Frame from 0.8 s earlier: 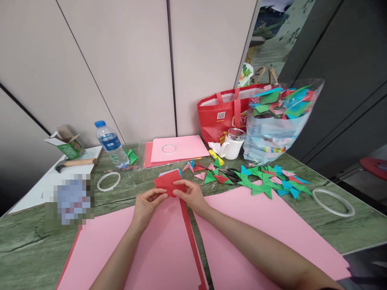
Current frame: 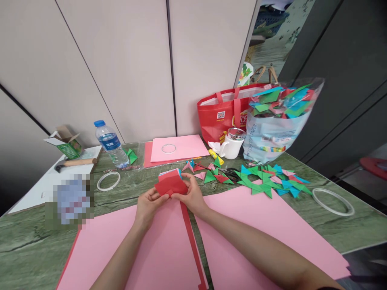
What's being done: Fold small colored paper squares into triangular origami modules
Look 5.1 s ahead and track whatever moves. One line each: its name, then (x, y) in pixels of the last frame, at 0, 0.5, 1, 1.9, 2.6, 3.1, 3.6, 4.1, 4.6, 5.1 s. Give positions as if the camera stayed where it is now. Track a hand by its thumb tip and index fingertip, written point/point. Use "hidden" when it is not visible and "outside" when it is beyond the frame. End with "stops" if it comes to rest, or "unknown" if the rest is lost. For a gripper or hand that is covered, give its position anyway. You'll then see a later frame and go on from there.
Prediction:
left hand: (169, 195)/(167, 186) (169, 195)/(167, 188) (169, 194)/(166, 189) (169, 195)/(167, 188) (169, 195)/(168, 191) (169, 195)/(168, 191) (170, 196)/(168, 192) (166, 193)/(163, 188) (166, 194)/(164, 182) (166, 191)/(158, 179)
right hand: (173, 195)/(181, 176) (172, 196)/(178, 180) (173, 195)/(178, 180) (171, 201)/(175, 182) (172, 197)/(175, 188) (172, 197)/(175, 188) (173, 199)/(173, 188) (172, 199)/(171, 186) (173, 196)/(173, 187) (172, 195)/(172, 189)

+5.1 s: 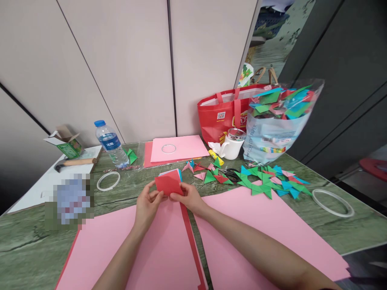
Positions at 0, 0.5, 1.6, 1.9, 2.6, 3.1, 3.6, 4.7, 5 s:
left hand: (166, 191)/(158, 179) (169, 193)/(164, 186) (164, 193)/(164, 187) (167, 194)/(166, 187) (172, 197)/(168, 188) (171, 197)/(170, 192) (170, 196)/(167, 188) (171, 198)/(168, 189) (168, 197)/(165, 187)
right hand: (172, 195)/(171, 190) (176, 192)/(180, 192) (170, 202)/(169, 198) (172, 196)/(176, 191) (173, 195)/(181, 192) (173, 195)/(179, 180) (173, 194)/(176, 186) (173, 196)/(176, 183) (175, 195)/(177, 178)

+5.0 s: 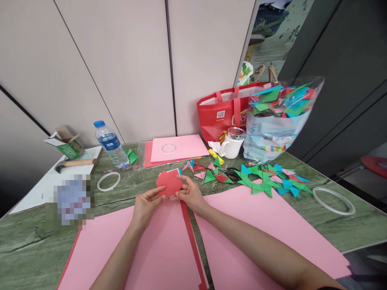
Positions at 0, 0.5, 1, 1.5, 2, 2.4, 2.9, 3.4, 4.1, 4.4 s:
red origami paper square: (169, 184) (169, 188) (169, 192) (168, 190) stops
right hand: (176, 195)/(177, 178) (175, 194)/(172, 190) (176, 193)/(170, 189) (173, 202)/(167, 195) (172, 193)/(175, 192) (173, 192)/(179, 191) (173, 193)/(176, 190) (173, 192)/(176, 188) (175, 190)/(177, 192) (175, 190)/(177, 192)

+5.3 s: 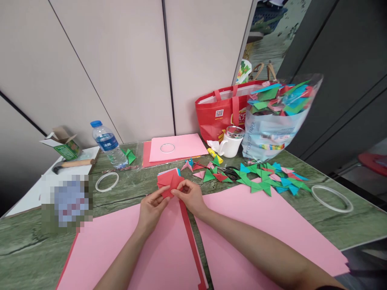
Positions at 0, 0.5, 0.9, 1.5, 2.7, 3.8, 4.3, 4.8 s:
left hand: (172, 198)/(170, 188) (168, 198)/(167, 189) (163, 199)/(164, 194) (161, 192)/(162, 184) (164, 195)/(164, 183) (168, 195)/(163, 182) stops
right hand: (173, 191)/(179, 191) (172, 194)/(180, 184) (175, 189)/(174, 184) (178, 194)/(166, 192) (170, 197)/(173, 196) (171, 195)/(175, 191) stops

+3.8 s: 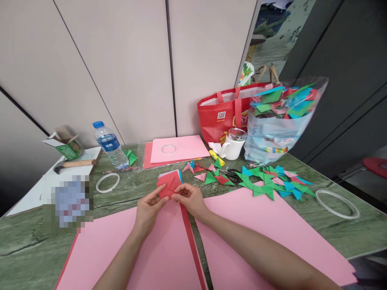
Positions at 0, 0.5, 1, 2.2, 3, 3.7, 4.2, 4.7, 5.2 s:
red origami paper square: (169, 189) (169, 190) (168, 188) (166, 191) stops

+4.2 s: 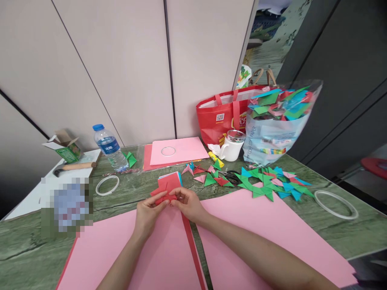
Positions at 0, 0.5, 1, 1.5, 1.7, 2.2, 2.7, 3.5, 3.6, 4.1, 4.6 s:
red origami paper square: (163, 195) (162, 195) (163, 195) (166, 194) (167, 196) (169, 205) (171, 205) (174, 209) (174, 209) (173, 210) (173, 213)
left hand: (169, 201)/(165, 191) (166, 198)/(164, 190) (166, 198)/(163, 190) (171, 201)/(166, 186) (164, 195)/(158, 182) (165, 196)/(170, 195) (168, 198)/(173, 197) (175, 204)/(174, 208) (175, 204)/(175, 208) (174, 203)/(175, 209) (175, 206)/(174, 213)
right hand: (172, 202)/(170, 196) (173, 199)/(169, 196) (173, 199)/(173, 193) (176, 198)/(169, 195) (178, 198)/(169, 194) (174, 201)/(169, 192) (175, 195)/(173, 195) (173, 196)/(173, 199) (173, 197)/(173, 199) (170, 201)/(172, 201) (170, 204)/(172, 205)

